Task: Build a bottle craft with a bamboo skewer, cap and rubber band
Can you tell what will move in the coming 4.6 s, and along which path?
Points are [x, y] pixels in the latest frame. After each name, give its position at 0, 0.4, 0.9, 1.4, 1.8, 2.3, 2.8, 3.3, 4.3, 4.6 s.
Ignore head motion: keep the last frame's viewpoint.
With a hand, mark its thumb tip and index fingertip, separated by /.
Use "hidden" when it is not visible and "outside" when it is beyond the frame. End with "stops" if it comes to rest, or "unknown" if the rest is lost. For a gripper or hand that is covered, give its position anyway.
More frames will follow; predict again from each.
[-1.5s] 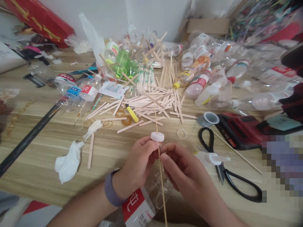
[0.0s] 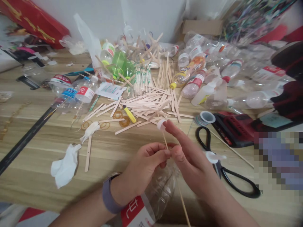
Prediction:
bamboo skewer with white cap and stick blades: [171, 161] [170, 162] [170, 163] [165, 156] [165, 152] [166, 151] [166, 151] [166, 151] stops
left hand: [174, 150]/[168, 160] [169, 147]/[163, 155] [169, 152]/[163, 158] [161, 142]/[158, 149] [162, 142]/[158, 149] [159, 145]/[160, 147] [163, 146]/[160, 147] [165, 146]/[162, 145] [157, 145]/[163, 144] [157, 146]/[163, 144]
right hand: [170, 145]/[164, 125] [176, 140]/[164, 134] [167, 122]/[156, 120] [160, 149]/[160, 149] [163, 149]/[174, 166] [165, 151]/[172, 168] [166, 150]/[172, 167] [167, 150]/[174, 168] [169, 152]/[177, 168] [169, 151]/[177, 168]

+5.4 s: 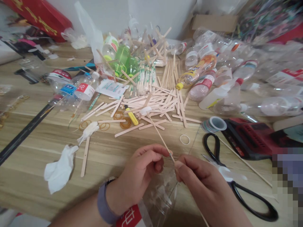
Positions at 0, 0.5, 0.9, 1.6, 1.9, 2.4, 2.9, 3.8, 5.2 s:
left hand: [162, 157]/[169, 155] [162, 157]/[168, 155] [162, 157]/[168, 156] [162, 157]/[168, 155] [162, 157]/[168, 156] [162, 158]/[168, 156] [163, 158]/[169, 156] [165, 156]/[170, 145] [167, 156]/[174, 153]
right hand: [175, 162]/[185, 183] [174, 162]/[185, 183] [175, 162]/[186, 184] [174, 161]/[185, 183] [175, 161]/[184, 183] [174, 162]/[183, 183] [175, 161]/[185, 183] [175, 165]/[186, 189] [178, 160]/[184, 182]

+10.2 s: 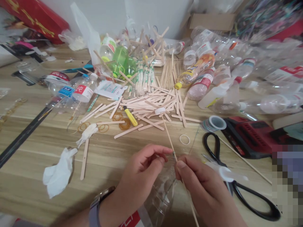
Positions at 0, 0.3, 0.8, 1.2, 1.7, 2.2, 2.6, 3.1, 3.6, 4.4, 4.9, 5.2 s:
bamboo skewer with white cap and stick blades: [177, 160] [177, 159] [176, 157] [178, 162] [175, 165] [166, 168] [162, 174] [151, 179] [144, 181] [145, 176] [150, 172] [159, 173]
small white glue bottle: [223, 173] [223, 173] [223, 173] [223, 173] [223, 173] [223, 173] [223, 173] [223, 173] [223, 173] [209, 102] [219, 109] [219, 109]
thin pale string: hidden hidden [165, 194] [158, 202] [156, 201] [149, 216] [152, 217] [157, 219] outside [159, 223] [161, 219] [166, 218]
left hand: [164, 158]/[173, 154] [163, 157]/[173, 151] [156, 143]/[152, 170] [150, 138]/[149, 160] [148, 147]/[140, 172] [151, 170]/[134, 193] [162, 203]/[148, 200] [153, 195]/[131, 201] [139, 207]/[118, 203] [142, 197]/[122, 196] [148, 192]/[127, 198] [154, 209]/[133, 212]
right hand: [178, 160]/[181, 182] [178, 161]/[183, 184] [176, 158]/[179, 179] [174, 158]/[183, 179] [172, 155]/[180, 173] [165, 157]/[164, 169] [160, 158]/[160, 169] [214, 176]/[195, 161] [253, 156]/[235, 139] [200, 101]/[207, 101] [213, 111]/[208, 106] [183, 160]/[168, 158]

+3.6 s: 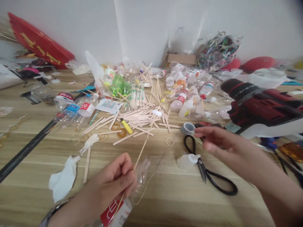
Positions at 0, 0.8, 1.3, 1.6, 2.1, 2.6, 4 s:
bamboo skewer with white cap and stick blades: [138, 159] [139, 158] [142, 156] [148, 157] [150, 158] [154, 160] [159, 169]
clear plastic bottle with red and white label: [119, 207] [119, 207] [119, 207] [119, 207] [119, 207] [119, 207] outside
small white glue bottle: [187, 161] [180, 112] [180, 115] [180, 115] [180, 115] [180, 115] hidden
thin pale string: [148, 183] [148, 184] [149, 182] [152, 181] [153, 176] [153, 177] [143, 194]
left hand: [136, 168]/[122, 177] [137, 166]/[124, 175] [141, 165]/[127, 176] [144, 172]/[132, 184] [143, 179]/[131, 193] [147, 186]/[134, 198] outside/[118, 186]
right hand: [200, 141]/[194, 134] [177, 112]/[182, 112] [182, 118]/[181, 115] [159, 143]/[154, 148] [169, 122]/[166, 132] [167, 124]/[161, 127] [167, 124]/[168, 125]

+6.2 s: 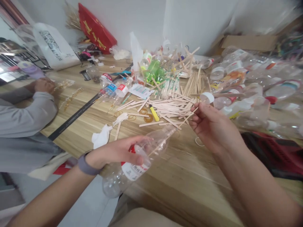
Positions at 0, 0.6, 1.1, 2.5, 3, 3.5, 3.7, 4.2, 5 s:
bamboo skewer with white cap and stick blades: [173, 131] [178, 128] [177, 122] [170, 128] [171, 126] [172, 126] [171, 126] [165, 131] [150, 134]
clear plastic bottle with red and white label: [136, 161] [161, 139] [159, 137] [156, 137] [157, 137] [156, 137] [156, 137] [153, 141] [151, 137]
left hand: [148, 164]/[153, 142] [171, 127]/[179, 132] [166, 125]/[173, 133] [159, 121]/[172, 129] [159, 122]/[173, 129] [161, 122]/[171, 130] [160, 122]/[172, 130] [158, 122]/[175, 126] [152, 119]/[168, 117]
right hand: [197, 102]/[197, 106] [197, 100]/[199, 105] [189, 99]/[196, 103] [188, 98]/[191, 103] [188, 98]/[193, 103] [188, 97]/[193, 103] [188, 97]/[192, 103] [190, 105]/[188, 118] [168, 154]/[159, 147]

